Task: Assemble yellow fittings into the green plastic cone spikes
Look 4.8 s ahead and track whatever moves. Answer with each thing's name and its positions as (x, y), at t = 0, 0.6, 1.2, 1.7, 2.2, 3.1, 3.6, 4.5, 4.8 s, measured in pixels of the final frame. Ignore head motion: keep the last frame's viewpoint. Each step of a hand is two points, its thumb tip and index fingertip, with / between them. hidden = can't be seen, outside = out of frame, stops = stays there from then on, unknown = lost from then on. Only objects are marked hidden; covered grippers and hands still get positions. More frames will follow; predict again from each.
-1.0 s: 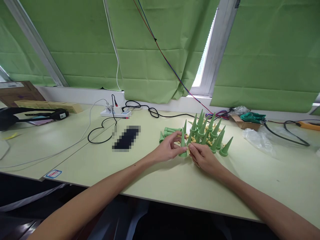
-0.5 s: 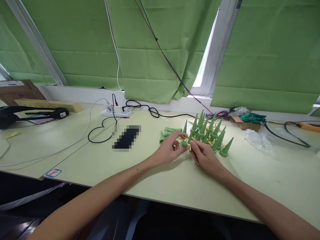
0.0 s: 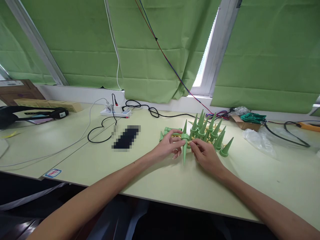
left hand: (187, 140)/(183, 135) (190, 148)/(188, 140) (185, 148)/(185, 137) (188, 142)/(183, 136) (189, 147)/(187, 141) (186, 146)/(184, 138) (187, 141)/(183, 137) (190, 150)/(188, 143) (190, 151)/(189, 142)
right hand: (190, 143)/(192, 151) (191, 142)/(196, 155) (191, 142)/(195, 155) (190, 144)/(192, 154) (189, 145)/(196, 155) (191, 142)/(195, 154) (192, 141)/(193, 149) (191, 143)/(198, 156) (192, 142)/(198, 156)

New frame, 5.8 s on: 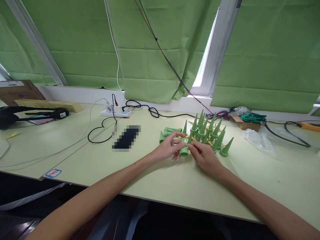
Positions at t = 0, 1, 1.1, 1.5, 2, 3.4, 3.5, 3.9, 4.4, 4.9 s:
green plastic cone spike: (183, 147) (185, 146) (185, 145) (188, 147) (186, 150) (184, 149) (184, 149) (183, 153) stops
left hand: (188, 143)/(186, 139) (187, 149)/(189, 131) (187, 147)/(185, 127) (185, 136)/(182, 133) (190, 145)/(186, 139) (188, 142)/(189, 138) (188, 142)/(189, 138) (189, 145)/(192, 142) stops

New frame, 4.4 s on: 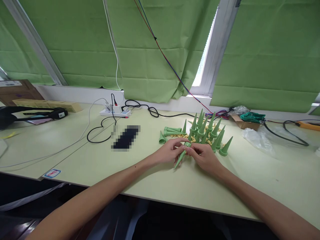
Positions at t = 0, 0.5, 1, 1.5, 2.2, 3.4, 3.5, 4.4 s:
small yellow screw fitting: hidden hidden hidden hidden hidden (184, 138) (186, 141) (190, 142)
left hand: (189, 146)/(191, 143) (189, 146)/(190, 143) (182, 146)/(183, 143) (181, 145)/(182, 142) (175, 142)/(177, 147) (179, 141)/(186, 141) (180, 144)/(187, 145) (183, 149)/(186, 147)
right hand: (186, 147)/(194, 158) (185, 147)/(194, 158) (186, 147)/(195, 155) (187, 150)/(192, 157) (187, 148)/(191, 156) (190, 141)/(192, 150) (190, 141)/(191, 150) (190, 142)/(190, 147)

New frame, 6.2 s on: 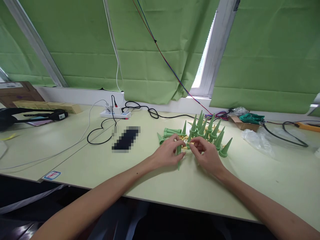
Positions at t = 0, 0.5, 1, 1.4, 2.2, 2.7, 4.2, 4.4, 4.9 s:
right hand: (190, 144)/(190, 145) (189, 145)/(190, 148) (188, 147)/(187, 148) (187, 147)/(186, 148) (187, 147)/(187, 149) (187, 146)/(190, 153) (187, 145)/(193, 156) stops

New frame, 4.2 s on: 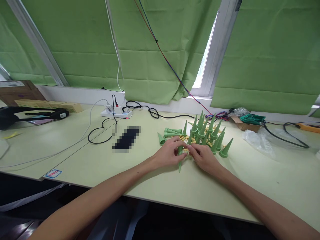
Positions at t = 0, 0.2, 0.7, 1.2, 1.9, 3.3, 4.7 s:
right hand: (188, 145)/(194, 156) (188, 145)/(191, 154) (187, 147)/(192, 156) (186, 148)/(188, 151) (186, 148)/(188, 152) (186, 148)/(189, 154) (187, 148)/(193, 156)

